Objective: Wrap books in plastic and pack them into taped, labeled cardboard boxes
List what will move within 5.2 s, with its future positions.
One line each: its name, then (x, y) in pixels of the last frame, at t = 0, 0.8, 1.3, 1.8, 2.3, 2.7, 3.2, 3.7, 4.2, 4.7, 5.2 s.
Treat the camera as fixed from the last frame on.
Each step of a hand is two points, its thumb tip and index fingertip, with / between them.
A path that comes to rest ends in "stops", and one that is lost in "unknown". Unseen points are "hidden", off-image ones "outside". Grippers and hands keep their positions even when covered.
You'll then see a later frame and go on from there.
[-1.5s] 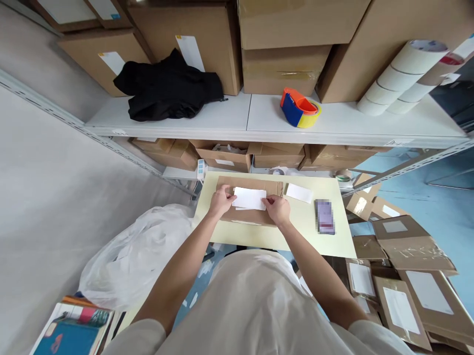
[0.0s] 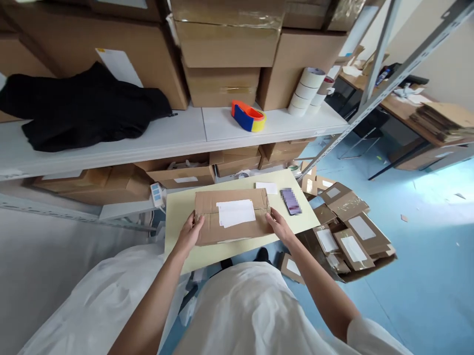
taped cardboard box: (233, 215) (371, 235) (340, 203) stops
white shipping label: (236, 211) (361, 237) (337, 196) stops
left hand: (204, 215)/(202, 208) (365, 213)/(364, 202) (346, 242)/(350, 235) (203, 291)/(203, 280) outside outside outside outside outside outside outside
right hand: (267, 214)/(265, 209) (442, 269)/(435, 265) (369, 252)/(383, 244) (245, 259)/(235, 255) (186, 308)/(181, 313) (159, 345)/(157, 353) outside outside outside outside outside

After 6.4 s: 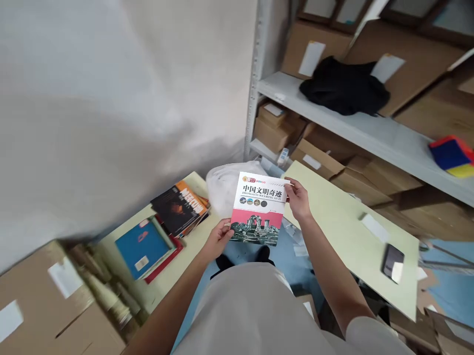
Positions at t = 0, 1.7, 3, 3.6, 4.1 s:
pink and white book: (258, 208) (377, 197) (367, 199) (369, 202) (374, 192)
left hand: (235, 231)/(236, 221) (346, 195)/(342, 202) (340, 201)/(331, 199) (339, 201)/(332, 200) (349, 198)/(342, 195)
right hand: (287, 184)/(284, 180) (420, 184)/(413, 187) (405, 190)/(399, 191) (412, 195)/(408, 187) (404, 182)/(398, 183)

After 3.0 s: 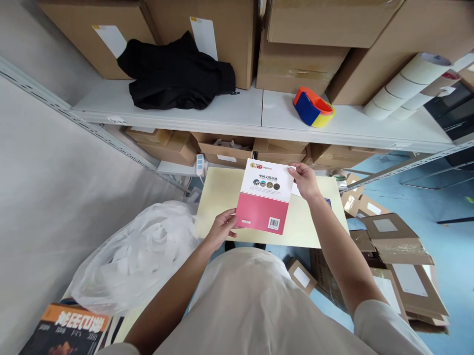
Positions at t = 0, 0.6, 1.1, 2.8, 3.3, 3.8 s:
pink and white book: (264, 196) (266, 199) (260, 193) (221, 186) stops
left hand: (240, 216)/(240, 209) (240, 216)/(242, 209) (238, 217)/(240, 206) (207, 198)/(206, 192) (218, 211)/(220, 201) (240, 223)/(244, 213)
right hand: (288, 168)/(289, 167) (293, 173)/(290, 163) (276, 171)/(276, 170) (229, 197)/(230, 189) (222, 211)/(221, 211) (266, 232)/(266, 239)

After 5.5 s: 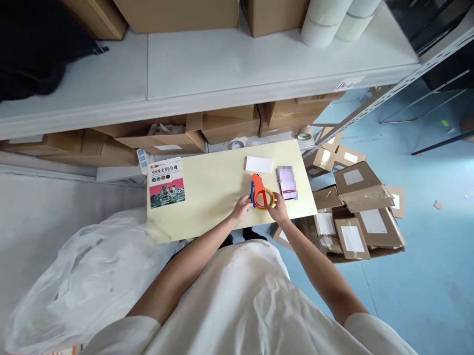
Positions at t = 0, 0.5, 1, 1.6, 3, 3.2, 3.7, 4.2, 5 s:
translucent plastic wrapping sheet: hidden hidden hidden hidden (76, 275) (143, 250) (198, 219) (208, 214) (187, 221)
left hand: (253, 204)/(256, 197) (245, 204)/(249, 197) (232, 220)/(232, 225) (152, 258)/(153, 251) unknown
right hand: (266, 205)/(270, 193) (264, 208)/(264, 197) (241, 221)/(243, 228) (192, 227)/(186, 224) (131, 244)/(148, 235) (202, 227)/(218, 205) (235, 217)/(239, 212) (230, 224)/(225, 208) (174, 192)/(179, 187)

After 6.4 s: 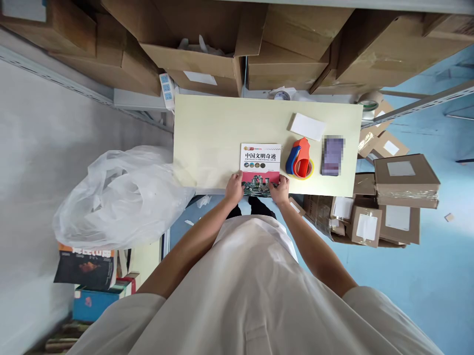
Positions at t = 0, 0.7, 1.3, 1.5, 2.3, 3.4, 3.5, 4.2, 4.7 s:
pink and white book: (260, 170) (269, 166) (236, 171) (237, 171) (255, 163) (210, 145) (206, 135) (196, 116) (192, 112)
translucent plastic wrapping sheet: (221, 172) (252, 168) (236, 174) (236, 174) (253, 164) (210, 147) (206, 136) (198, 118) (196, 121)
left hand: (242, 186)/(243, 171) (260, 177)/(263, 169) (228, 179)/(222, 170) (231, 188)/(229, 176) (243, 179)/(245, 164) (193, 155)/(193, 148) (190, 146)/(190, 138) (183, 133)/(170, 118) (179, 197)/(174, 180)
right hand: (272, 183)/(275, 176) (271, 181)/(271, 177) (234, 190)/(234, 180) (239, 189)/(238, 178) (256, 176)/(259, 171) (225, 162)/(226, 151) (222, 153)/(221, 141) (220, 140)/(227, 126) (232, 174)/(227, 159)

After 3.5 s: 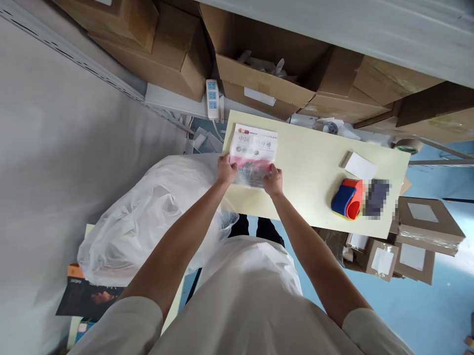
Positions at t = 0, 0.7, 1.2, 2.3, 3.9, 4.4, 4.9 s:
pink and white book: (252, 156) (249, 137) (252, 133) stops
translucent plastic wrapping sheet: (252, 158) (249, 139) stops
flattened cardboard box: outside outside outside outside hidden (351, 274) (368, 275)
left hand: (234, 165)/(234, 156) (232, 153)/(220, 135) (246, 239)/(241, 217) outside unknown
right hand: (267, 178)/(267, 165) (269, 166)/(277, 152) (293, 212)/(288, 195) outside outside/(359, 337) outside (437, 261)/(415, 235)

